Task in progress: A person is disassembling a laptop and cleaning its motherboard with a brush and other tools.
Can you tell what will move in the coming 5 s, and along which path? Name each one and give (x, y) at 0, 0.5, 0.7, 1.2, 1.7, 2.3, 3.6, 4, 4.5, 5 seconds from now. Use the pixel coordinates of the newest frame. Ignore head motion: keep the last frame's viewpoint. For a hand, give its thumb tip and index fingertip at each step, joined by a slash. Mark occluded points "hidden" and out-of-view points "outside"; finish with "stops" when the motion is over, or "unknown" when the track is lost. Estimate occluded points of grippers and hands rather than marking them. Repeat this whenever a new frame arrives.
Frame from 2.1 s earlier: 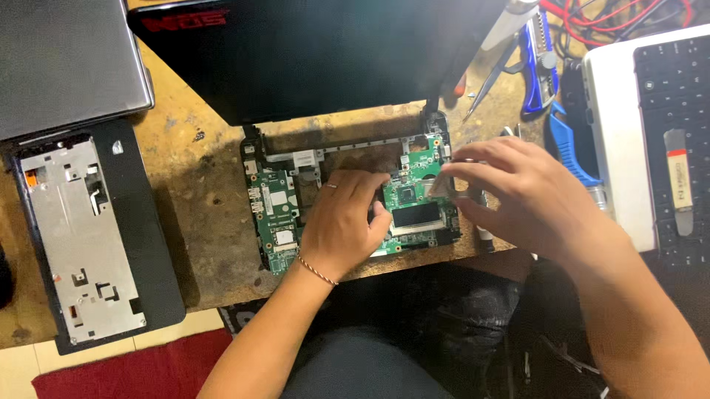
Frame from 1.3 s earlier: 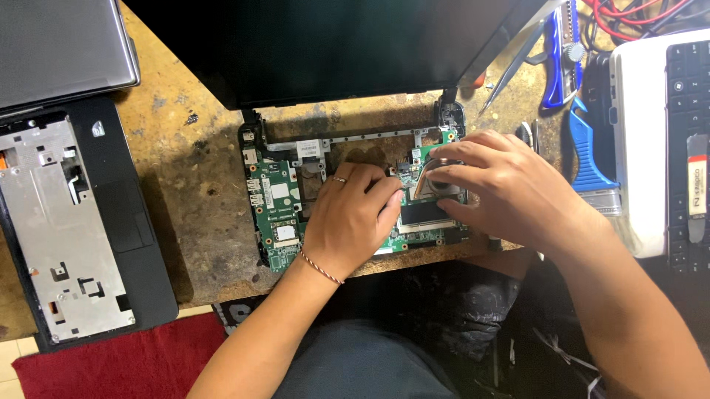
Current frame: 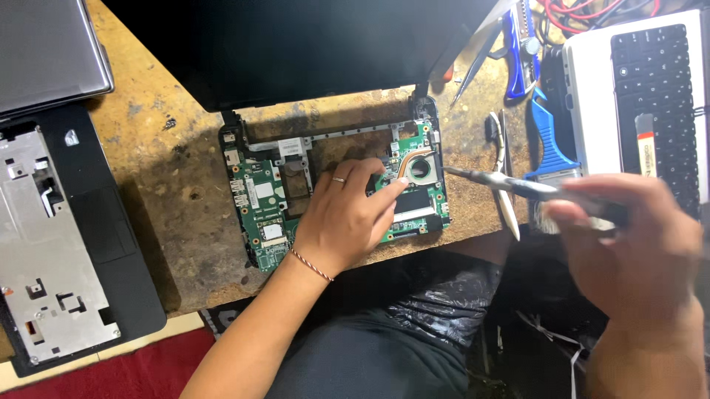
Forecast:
black and silver screwdriver: (532, 191) (478, 187) (473, 188) (463, 189) (439, 194) (445, 189) (449, 187) (448, 190) (450, 194) (438, 189)
left hand: (386, 204)/(398, 185) (389, 205)/(399, 187) (389, 205)/(397, 187) (388, 207)/(399, 186) (388, 207)/(397, 187) (379, 210)/(392, 194) (367, 201)/(380, 186) stops
right hand: (554, 205)/(580, 187) (469, 194)/(491, 183) (469, 195)/(491, 183) (468, 199)/(484, 182) (450, 226)/(479, 218) (450, 208)/(468, 174) (446, 213)/(472, 170) (437, 197)/(493, 185) (444, 202)/(476, 187) (443, 190)/(456, 185)

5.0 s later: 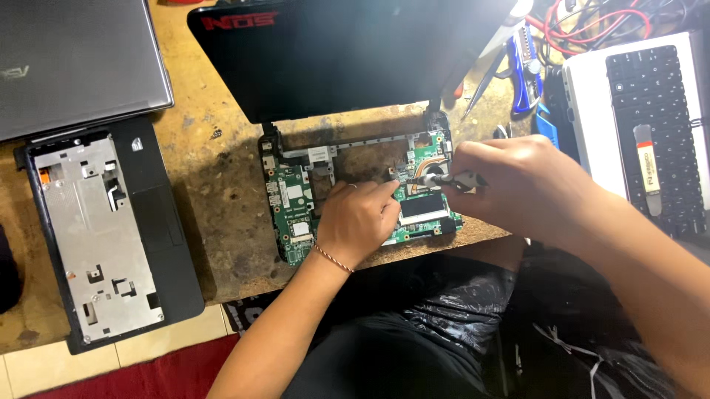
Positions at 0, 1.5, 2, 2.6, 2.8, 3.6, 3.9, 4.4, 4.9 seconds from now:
black and silver screwdriver: (450, 181) (433, 189) (414, 183) (432, 188) (428, 187) (416, 181) (414, 179) (422, 180) (450, 190)
left hand: (385, 199)/(396, 187) (392, 202)/(399, 188) (383, 200)/(385, 209) (388, 201)/(399, 188) stops
right hand: (455, 187)/(467, 182) (431, 195)/(444, 161) (420, 182)/(458, 172) (430, 198)/(451, 163) (416, 194)/(447, 161) (428, 175)/(458, 165) (417, 179)/(461, 169) (430, 187)/(437, 164) (454, 209)/(475, 193)

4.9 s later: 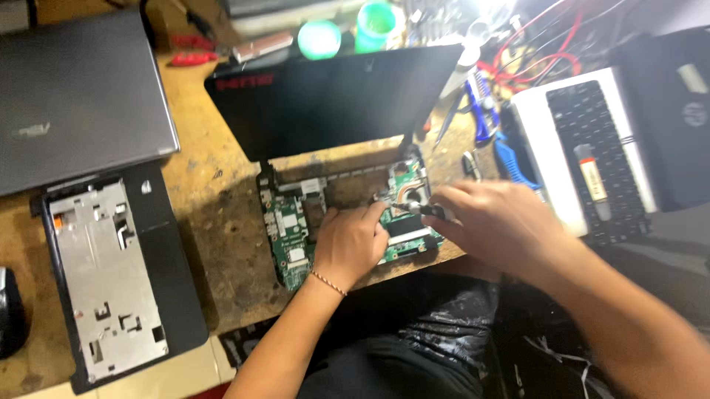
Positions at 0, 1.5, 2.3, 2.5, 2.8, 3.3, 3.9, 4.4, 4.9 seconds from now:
black and silver screwdriver: (424, 208) (451, 201) stops
white toothbrush: (472, 167) (472, 167) (507, 202) (492, 199) (513, 210) (521, 94) (507, 91) (508, 85) (506, 74)
left hand: (372, 230)/(384, 210) (323, 282)/(283, 242) (327, 280)/(291, 245) (329, 280)/(289, 243) (327, 286)/(288, 246) (324, 283)/(296, 238) stops
right hand: (429, 224)/(444, 209) (383, 263)/(395, 228) (491, 226)/(500, 211) (486, 220)/(492, 213) (512, 238)/(519, 226) (519, 129)/(521, 106) (512, 119)/(507, 101) (518, 116)/(518, 92) (513, 118)/(515, 90)

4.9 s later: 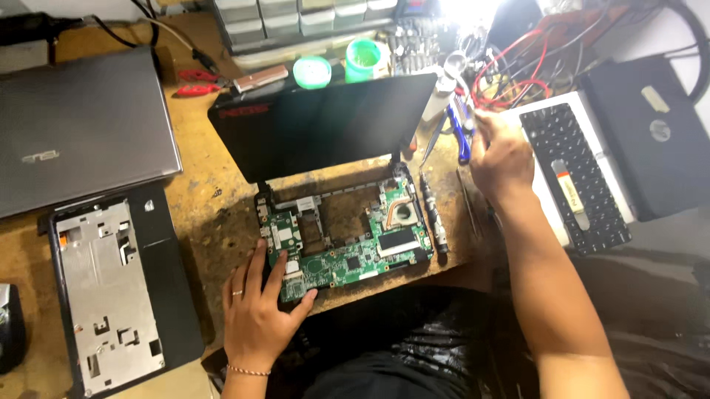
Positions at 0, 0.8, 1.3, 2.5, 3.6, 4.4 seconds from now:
white toothbrush: (467, 98) (478, 101) (494, 201) (357, 280) (354, 280) (348, 305)
left hand: (313, 296)/(286, 257) (315, 291)/(286, 254) (315, 296)/(278, 254) (323, 282)/(314, 263) (305, 283)/(313, 264) (306, 284)/(313, 262)
right hand: (481, 137)/(481, 112) (495, 134)/(494, 109) (504, 195)/(489, 195) (394, 325)/(371, 289) (393, 325)/(369, 289) (374, 348)/(360, 309)

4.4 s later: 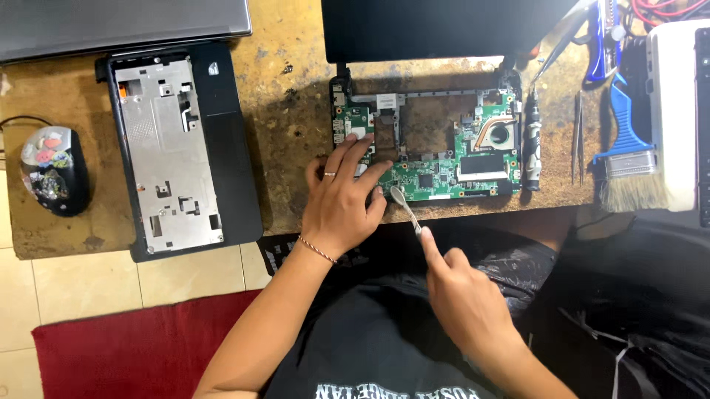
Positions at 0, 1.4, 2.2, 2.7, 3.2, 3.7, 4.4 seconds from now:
white toothbrush: (414, 221) (400, 215) (430, 207) (415, 194) (413, 198) (414, 204) (400, 213)
left hand: (377, 188)/(389, 166) (361, 183)/(373, 141) (364, 183)/(382, 163) (364, 184)/(381, 161) (363, 182)/(380, 156) (360, 189)/(370, 148) (356, 201)/(354, 161)
right hand: (431, 269)/(425, 227) (429, 258)/(417, 217) (462, 261)/(444, 218) (449, 244)/(432, 207) (446, 243)/(429, 209) (450, 244)/(432, 211) (434, 250)/(417, 216)

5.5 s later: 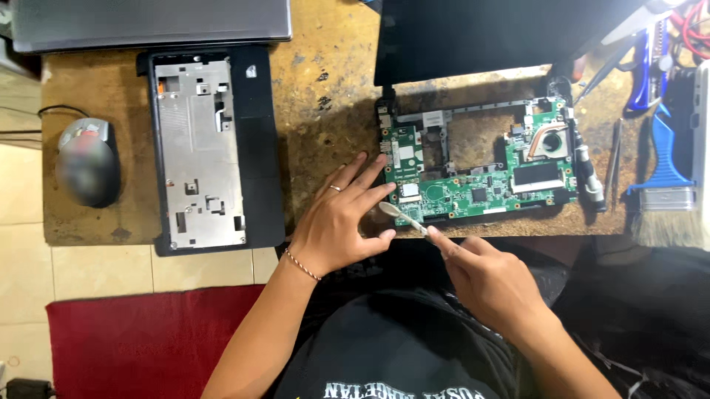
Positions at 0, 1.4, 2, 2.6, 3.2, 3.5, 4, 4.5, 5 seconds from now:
black and silver screwdriver: (588, 168) (588, 168) (588, 168) (588, 168) (588, 168) (588, 168) (592, 153) (634, 176) (519, 213)
white toothbrush: (420, 227) outside stops
left hand: (392, 233)/(395, 187) (399, 213)/(392, 170) (392, 210)/(391, 171) (391, 211)/(389, 171) (390, 210)/(386, 170) (389, 210)/(388, 170) (388, 209)/(388, 170) (420, 197)/(417, 172) (503, 200)/(503, 190)
right hand: (452, 262)/(434, 231) (567, 153)/(576, 130) (580, 127)/(573, 120) (574, 120)/(568, 120) (590, 122)/(585, 124) (599, 125)/(600, 126) (575, 151)/(587, 140) (601, 181)/(624, 170) (503, 221)/(512, 190)

